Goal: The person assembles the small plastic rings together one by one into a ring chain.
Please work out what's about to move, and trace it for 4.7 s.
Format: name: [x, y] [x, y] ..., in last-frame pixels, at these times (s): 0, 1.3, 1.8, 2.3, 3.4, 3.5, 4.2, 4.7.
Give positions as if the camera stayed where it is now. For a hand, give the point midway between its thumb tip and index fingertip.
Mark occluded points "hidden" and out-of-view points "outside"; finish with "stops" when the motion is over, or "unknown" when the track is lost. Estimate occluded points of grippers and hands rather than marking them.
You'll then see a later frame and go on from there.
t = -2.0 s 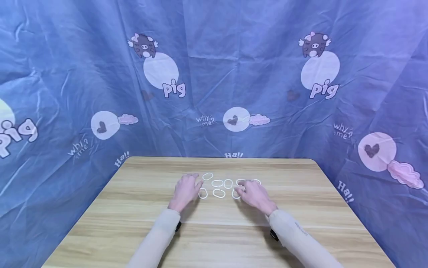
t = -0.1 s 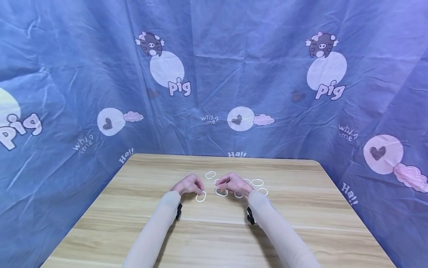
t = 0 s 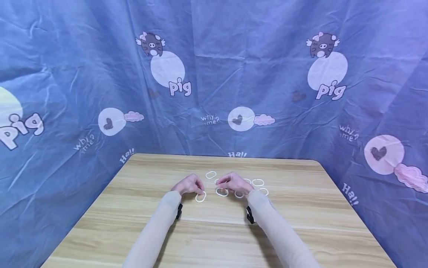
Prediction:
white plastic ring: [201, 197] [201, 198] [200, 197] [198, 197] [196, 193] [196, 192] [199, 182] [209, 182]
white plastic ring: [211, 175] [210, 175] [206, 182] [205, 187] [206, 191] [206, 189] [210, 185] [222, 186]
left hand: [206, 195] [206, 196] [206, 195] [203, 196] [200, 190] [200, 189] [203, 179] [214, 178]
right hand: [221, 187] [216, 182] [212, 188] [210, 194] [211, 198] [211, 197] [214, 189] [226, 188]

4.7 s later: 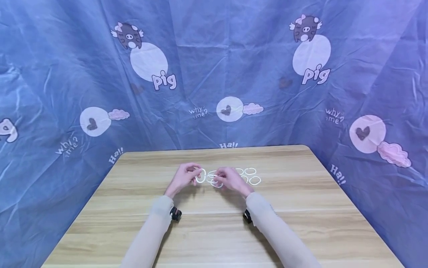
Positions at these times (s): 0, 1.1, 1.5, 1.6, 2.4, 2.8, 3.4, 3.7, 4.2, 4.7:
white plastic ring: [201, 176] [213, 177] [214, 178] [214, 178] [215, 178] [216, 180] [216, 182] [210, 191] [204, 195] [201, 196]
white plastic ring: [213, 179] [219, 179] [219, 179] [220, 179] [220, 180] [220, 179] [222, 182] [219, 190] [213, 192] [209, 192]
left hand: [205, 171] [218, 173] [219, 174] [219, 174] [220, 175] [221, 177] [220, 177] [213, 188] [204, 196] [200, 193]
right hand: [218, 181] [224, 181] [224, 182] [225, 182] [226, 183] [225, 181] [228, 185] [226, 192] [221, 195] [216, 195]

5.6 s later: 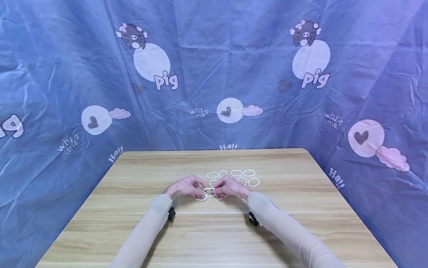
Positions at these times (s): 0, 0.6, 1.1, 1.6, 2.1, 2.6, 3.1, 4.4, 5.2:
right hand: [215, 194] [216, 194] [220, 189] [220, 190] [220, 192] [220, 192] [220, 187] [216, 185] [216, 187]

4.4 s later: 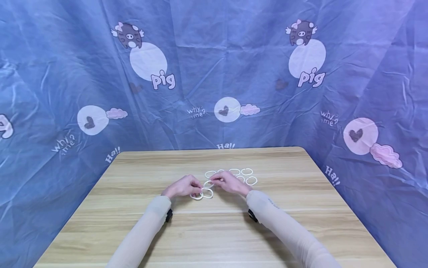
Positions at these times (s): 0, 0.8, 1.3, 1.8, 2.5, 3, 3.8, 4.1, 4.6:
white plastic ring: [207, 193] [206, 193] [206, 194] [207, 194] [202, 192] [201, 191] [202, 193] [201, 192] [198, 194]
left hand: [205, 195] [205, 194] [205, 194] [206, 194] [200, 193] [197, 190] [210, 194] stops

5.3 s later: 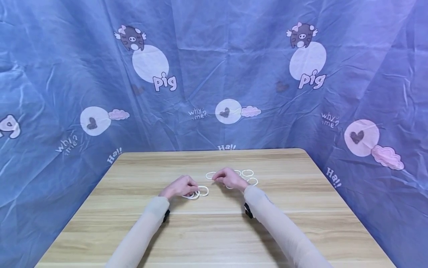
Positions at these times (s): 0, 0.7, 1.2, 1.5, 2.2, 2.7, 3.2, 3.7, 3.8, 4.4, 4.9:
white plastic ring: [211, 176] [211, 175] [212, 183] [212, 186] [212, 187] [212, 187] [212, 187] [211, 186] [212, 187] [214, 189] [213, 193]
right hand: [218, 182] [218, 180] [217, 188] [216, 191] [217, 192] [217, 193] [217, 193] [216, 191] [217, 191] [218, 190] [216, 193]

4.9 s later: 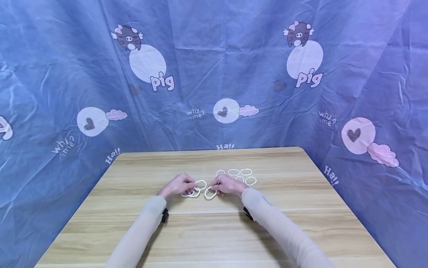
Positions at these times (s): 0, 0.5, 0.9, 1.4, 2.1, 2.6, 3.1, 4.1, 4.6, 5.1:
white plastic ring: [187, 194] [187, 194] [187, 194] [187, 194] [178, 192] stops
white plastic ring: [195, 193] [194, 193] [194, 194] [193, 194] [188, 191] [186, 192] stops
white plastic ring: [200, 185] [200, 186] [201, 187] [201, 188] [197, 189] [197, 189] [197, 190] [193, 191] stops
left hand: [200, 189] [201, 189] [201, 190] [200, 192] [192, 188] [199, 183] [208, 191] stops
right hand: [214, 192] [211, 194] [209, 193] [210, 190] [213, 191] [212, 191] [213, 191] [231, 182] [231, 188] [229, 190]

